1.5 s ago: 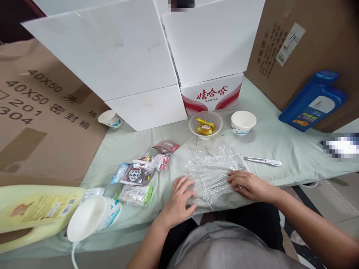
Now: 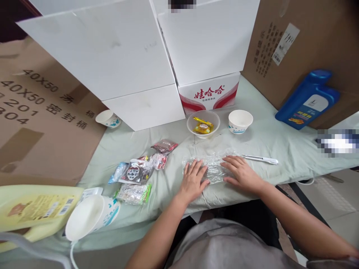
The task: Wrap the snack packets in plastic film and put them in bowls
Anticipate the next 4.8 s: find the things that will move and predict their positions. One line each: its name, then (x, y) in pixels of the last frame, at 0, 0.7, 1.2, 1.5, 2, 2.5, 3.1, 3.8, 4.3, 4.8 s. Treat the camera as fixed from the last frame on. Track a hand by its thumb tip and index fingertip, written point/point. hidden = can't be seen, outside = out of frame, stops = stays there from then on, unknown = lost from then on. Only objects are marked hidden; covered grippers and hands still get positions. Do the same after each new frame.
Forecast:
clear plastic film: (210, 170) (211, 170) (212, 172) (214, 171) (215, 172) (214, 180) (202, 173) (199, 170) (208, 170) (211, 172)
left hand: (207, 181)/(206, 167) (186, 180)/(188, 179) (184, 174)/(186, 175) (185, 170)/(184, 168) (214, 183)/(211, 166) (222, 199)/(221, 181) (212, 188)/(212, 188) (196, 177)/(198, 172) (200, 170)/(204, 163) (206, 168)/(211, 160)
right hand: (226, 176)/(224, 164) (242, 170)/(236, 169) (242, 165)/(239, 164) (241, 163)/(241, 159) (241, 172)/(242, 170) (225, 175)/(218, 178) (198, 166)/(196, 160) (204, 181)/(200, 177) (215, 191)/(210, 184) (216, 189)/(214, 179)

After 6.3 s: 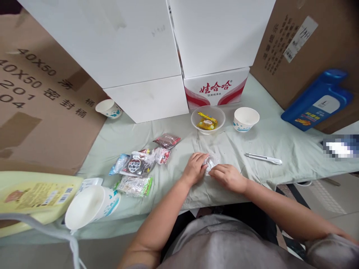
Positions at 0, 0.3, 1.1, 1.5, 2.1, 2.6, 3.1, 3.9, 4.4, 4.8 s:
clear plastic film: (210, 164) (207, 161) (210, 163) (245, 115) hidden hidden hidden hidden hidden hidden
clear plastic film: (167, 140) (167, 140) (167, 140) (167, 140) (167, 140) (173, 139) (207, 160) (209, 164) (200, 163) (205, 161)
dark red snack packet: (167, 140) (167, 140) (167, 140) (167, 140) (167, 140) (173, 139) (207, 163) (209, 167) (205, 162) (207, 161)
white utility knife: (264, 158) (264, 158) (264, 158) (264, 158) (257, 157) (259, 160) (253, 160) (261, 161) (264, 161) (264, 161)
left hand: (206, 164)/(210, 156) (201, 162)/(205, 148) (202, 161)/(205, 160) (202, 161)/(205, 162) (199, 159)/(203, 156) (171, 141)/(171, 134) (201, 159)/(198, 154) (205, 167)/(205, 163) (173, 165)/(169, 164) (198, 166)/(199, 160)
right hand: (212, 176)/(209, 176) (207, 154)/(208, 155) (215, 160)/(211, 160) (249, 114)/(245, 114) (255, 159)/(254, 154) (256, 160)/(254, 156) (251, 160)/(248, 157) (239, 161)/(238, 155) (242, 155)/(240, 153) (218, 164)/(212, 159)

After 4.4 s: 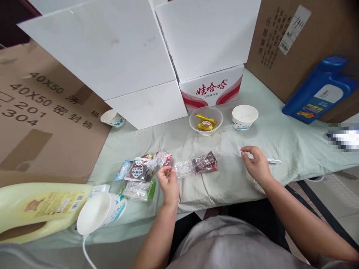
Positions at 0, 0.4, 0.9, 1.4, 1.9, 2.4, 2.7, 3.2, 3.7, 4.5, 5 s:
clear plastic film: (199, 164) (205, 163) (200, 168) (202, 175) (197, 179) (203, 180) (204, 174) (207, 171) (206, 166) (208, 161) (207, 163)
dark red snack packet: (204, 163) (206, 162) (206, 163) (208, 164) (192, 132) (209, 120) stops
left hand: (173, 169)/(170, 168) (198, 168)/(198, 162) (197, 203)/(199, 201) (207, 172)/(204, 158) (194, 138)/(188, 127) (217, 164)/(218, 163) (196, 164)/(197, 161) (187, 198)/(192, 201) (184, 165)/(183, 162) (204, 165)/(205, 162) (208, 170)/(209, 158)
right hand: (242, 153)/(240, 152) (217, 164)/(212, 159) (235, 174)/(228, 177) (218, 158)/(213, 152) (218, 161)/(214, 159) (217, 161)/(214, 155) (217, 161)/(214, 152) (236, 183)/(235, 184) (232, 160)/(230, 155) (231, 155)/(231, 148) (215, 166)/(213, 152)

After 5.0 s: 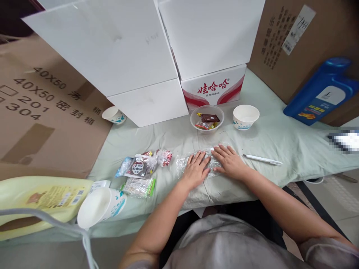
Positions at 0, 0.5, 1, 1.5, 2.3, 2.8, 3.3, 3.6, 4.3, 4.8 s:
clear plastic film: (206, 162) (207, 163) (209, 163) (208, 159) (217, 171) (205, 160) (208, 159) (211, 158) (214, 168) (212, 162)
left hand: (208, 169)/(209, 157) (190, 186)/(191, 179) (180, 171)/(183, 170) (183, 162)/(182, 160) (221, 196)/(225, 180) (218, 185)/(219, 170) (208, 167)/(209, 165) (209, 168)/(210, 166) (210, 172)/(213, 170) (204, 171)/(212, 169)
right hand: (215, 165)/(213, 151) (236, 177)/(231, 165) (240, 160)/(237, 161) (232, 152)/(235, 150) (227, 169)/(221, 170) (206, 157)/(204, 148) (206, 158)/(206, 143) (215, 159)/(214, 149) (220, 184)/(216, 180) (214, 157)/(214, 157)

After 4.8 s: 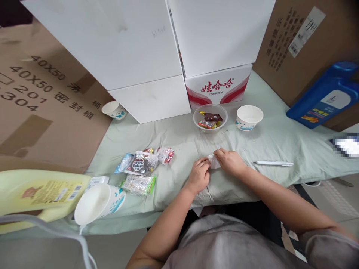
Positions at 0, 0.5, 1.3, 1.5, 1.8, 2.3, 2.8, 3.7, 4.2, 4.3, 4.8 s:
clear plastic film: (214, 161) (215, 161) (244, 113) hidden hidden hidden hidden hidden hidden hidden hidden
clear plastic film: (165, 155) (165, 155) (165, 155) (165, 155) (165, 155) (168, 155) (212, 158) (213, 159) (213, 159) (212, 161) (203, 152)
red and white snack packet: (167, 155) (167, 155) (167, 155) (167, 155) (167, 155) (169, 155) (212, 158) (213, 159) (212, 160) (211, 162) (206, 153)
white utility knife: (273, 163) (273, 163) (273, 163) (273, 163) (273, 163) (273, 163) (274, 164) (266, 160) (259, 160) stops
left hand: (205, 171)/(213, 168) (212, 168)/(215, 164) (210, 169)/(212, 167) (211, 169)/(212, 167) (210, 168)/(212, 166) (173, 159)/(165, 147) (203, 166)/(215, 167) (210, 168)/(207, 158) (198, 162)/(199, 156) (210, 168)/(207, 158) (178, 154)/(179, 155)
right hand: (216, 157)/(216, 157) (217, 153)/(217, 152) (247, 114)/(243, 112) (244, 119)/(244, 120) (240, 117)/(240, 118) (258, 156)/(255, 156) (260, 163)/(256, 160) (234, 157)/(233, 148) (223, 147)/(221, 147) (220, 149)/(220, 150) (238, 141)/(235, 143)

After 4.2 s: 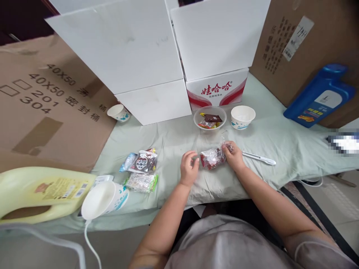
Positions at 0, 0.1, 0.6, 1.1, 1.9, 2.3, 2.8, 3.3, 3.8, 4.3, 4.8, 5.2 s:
clear plastic film: (213, 158) (212, 159) (203, 151) (201, 151) (202, 152) (203, 154) (204, 156) (204, 152) (216, 157) (213, 156) (212, 167) (211, 171)
red and white snack packet: (212, 158) (211, 160) (206, 152) (205, 152) (205, 152) (204, 151) (206, 151) (210, 161) (235, 116) (209, 123) (212, 124) (212, 124)
left hand: (198, 160)/(199, 155) (210, 166)/(207, 157) (179, 152)/(181, 154) (185, 151)/(176, 146) (180, 151)/(179, 152) (203, 162)/(207, 158) (204, 159)/(202, 149) (201, 163)/(207, 155) (206, 167)/(209, 165) (206, 167)/(209, 164) (199, 180)/(198, 178) (195, 191)/(193, 194)
right hand: (222, 146)/(221, 146) (220, 148)/(219, 149) (237, 140)/(234, 142) (217, 148)/(225, 135) (225, 151)/(219, 149) (211, 156)/(209, 150) (208, 159)/(207, 144) (208, 166)/(204, 153) (227, 121)/(227, 110) (212, 126)/(205, 120) (235, 191)/(224, 171) (232, 184)/(224, 186)

